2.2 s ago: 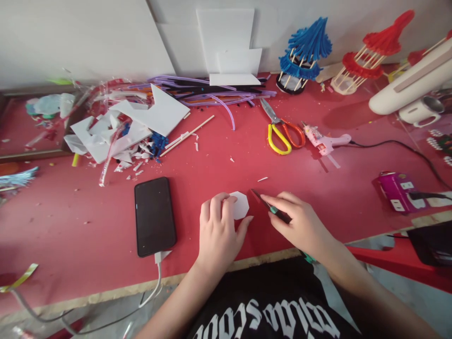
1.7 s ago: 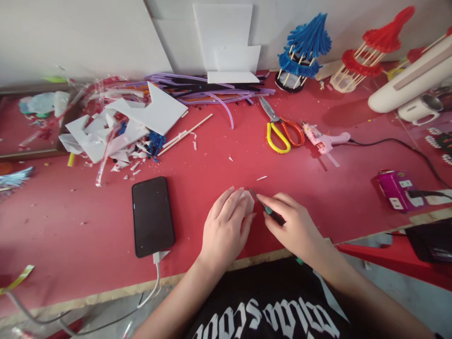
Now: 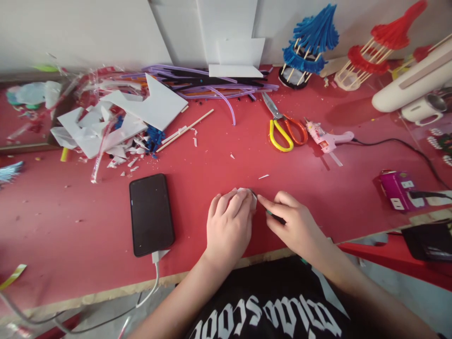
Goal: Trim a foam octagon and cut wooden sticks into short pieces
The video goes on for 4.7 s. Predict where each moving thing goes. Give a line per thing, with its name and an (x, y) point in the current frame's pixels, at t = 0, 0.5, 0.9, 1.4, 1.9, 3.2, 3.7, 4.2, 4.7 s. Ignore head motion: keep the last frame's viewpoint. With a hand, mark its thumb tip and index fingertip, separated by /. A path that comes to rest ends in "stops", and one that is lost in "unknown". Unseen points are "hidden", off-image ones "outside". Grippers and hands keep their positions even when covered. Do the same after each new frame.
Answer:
green and black utility knife: (279, 219) (277, 220) (279, 224) (293, 234) (286, 220) (296, 213) (284, 223) (281, 220) (280, 220)
left hand: (247, 209)/(253, 195) (246, 209)/(253, 195) (248, 208)/(252, 196) (250, 210)/(251, 196) (249, 212)/(248, 204) (242, 214)/(233, 183) (243, 219)/(239, 202) (243, 215)/(243, 199) (247, 213)/(254, 196)
right hand: (272, 211)/(256, 196) (272, 211)/(255, 196) (275, 216)/(258, 199) (285, 227)/(267, 209) (281, 217)/(265, 198) (289, 206)/(279, 189) (277, 217)/(265, 198) (277, 215)/(263, 193) (275, 217)/(257, 196)

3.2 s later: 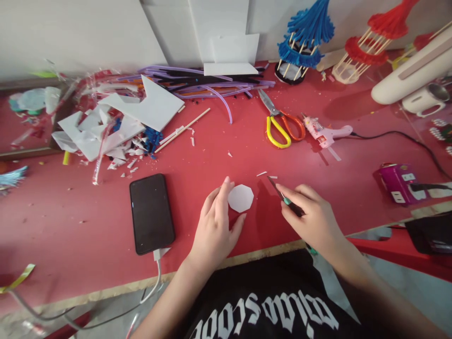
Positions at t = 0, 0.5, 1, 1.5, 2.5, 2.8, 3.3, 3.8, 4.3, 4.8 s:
white foam octagon: (241, 198) (237, 202) (241, 199) (243, 199) (242, 199) (242, 199) (242, 199) (244, 201) (242, 204) (247, 212)
green and black utility knife: (295, 209) (282, 219) (280, 217) (278, 217) (276, 218) (275, 219) (277, 223) (293, 235) (309, 210) (263, 188)
small white foam slivers: (266, 175) (266, 175) (266, 175) (266, 175) (266, 175) (266, 175) (266, 175) (266, 175) (266, 175) (258, 170)
left hand: (241, 212)/(230, 182) (242, 217)/(237, 200) (241, 213)/(241, 197) (245, 211)/(252, 193) (244, 210)/(253, 194) (242, 210)/(252, 195) (247, 209)/(253, 194) (248, 211)/(252, 190) (244, 216)/(229, 185) (251, 229)/(246, 198)
right hand: (288, 202)/(276, 186) (275, 214)/(263, 195) (276, 211)/(261, 190) (273, 214)/(255, 194) (273, 213)/(254, 195) (271, 212)/(253, 194) (275, 217)/(256, 197) (287, 229)/(270, 208) (296, 186)/(293, 184) (245, 163)/(243, 167)

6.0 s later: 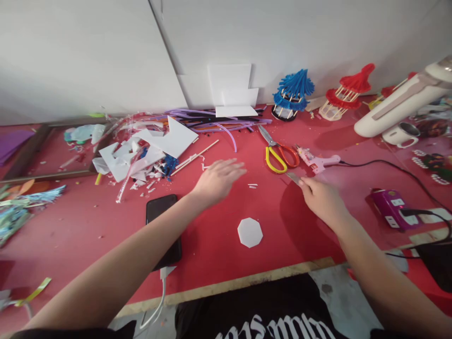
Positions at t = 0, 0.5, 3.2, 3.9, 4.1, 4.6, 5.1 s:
green and black utility knife: (318, 196) (324, 196) (332, 195) stops
thin wooden stick: hidden hidden (257, 72) (239, 143) (237, 142) (253, 142) (273, 151)
thin wooden stick: hidden hidden (252, 62) (237, 141) (234, 139) (252, 141) (272, 149)
left hand: (231, 178)/(244, 171) (230, 190)/(231, 165) (202, 208)/(210, 181) (201, 205)/(212, 182) (207, 174)/(212, 168) (223, 165)/(222, 177) (146, 144)/(138, 142)
right hand: (301, 184)/(295, 184) (303, 185)/(301, 179) (263, 35)/(248, 34) (229, 149)/(227, 144) (231, 146)/(226, 145) (260, 123)/(247, 133) (282, 125)/(271, 138)

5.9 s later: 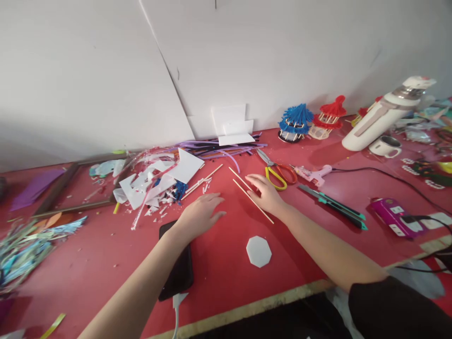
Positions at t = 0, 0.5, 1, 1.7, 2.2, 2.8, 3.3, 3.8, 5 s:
black smartphone with white charging cable: (176, 258) (176, 255) (159, 250) (173, 244) (176, 246) (179, 246) (181, 245) (182, 245) (182, 236)
left hand: (221, 210)/(223, 200) (187, 248)/(159, 241) (164, 239)/(169, 241) (159, 231)/(179, 223) (157, 235)/(173, 227) unknown

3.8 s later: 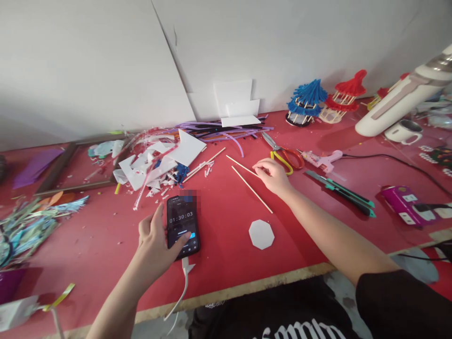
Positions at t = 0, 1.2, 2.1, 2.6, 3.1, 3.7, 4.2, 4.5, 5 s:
black smartphone with white charging cable: (183, 226) (183, 217) stops
scissors with yellow and red handles: (280, 153) (280, 153) (280, 153) (278, 157) (281, 169) (264, 183) (259, 186) (256, 187) (273, 167)
thin wooden stick: (249, 170) (252, 168) (248, 187) (239, 201) (196, 192) (164, 199) (195, 207) (220, 214) (226, 213)
left hand: (187, 231)/(160, 205) (207, 223)/(182, 193) (226, 195)/(232, 192) (236, 211)/(239, 214) (201, 218)/(193, 207) (184, 222)/(162, 201) unknown
right hand: (256, 168)/(253, 170) (251, 172)/(250, 165) (262, 181)/(255, 181) (278, 165)/(284, 160) (280, 175)/(285, 169) (264, 188)/(272, 181) (258, 193)/(268, 185) (258, 193)/(267, 187) (269, 172)/(278, 173)

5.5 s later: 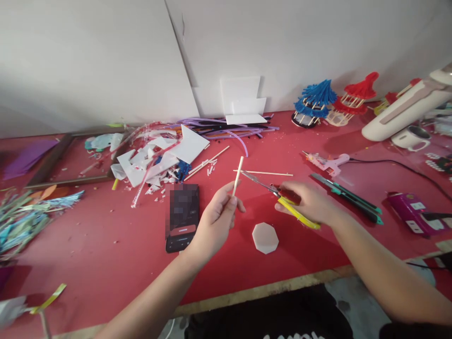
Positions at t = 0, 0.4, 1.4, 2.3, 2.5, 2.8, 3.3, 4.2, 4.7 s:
scissors with yellow and red handles: (281, 197) (282, 196) (286, 191) (286, 192) (287, 192) (286, 193) (285, 197) (281, 210) (279, 212)
left hand: (236, 198)/(240, 185) (231, 197)/(236, 183) (185, 214)/(180, 187) (180, 221)/(182, 201) (180, 223)/(183, 201) (178, 230)/(187, 212) (217, 226)/(223, 208) (243, 202)/(239, 205) (245, 203)/(236, 205)
right hand: (275, 206)/(276, 197) (277, 206)/(280, 199) (280, 201)/(285, 197) (280, 202)/(284, 197) (280, 202)/(284, 197) (280, 203)/(284, 198) (281, 209)/(282, 200) (276, 222)/(276, 206) (274, 223)/(273, 208)

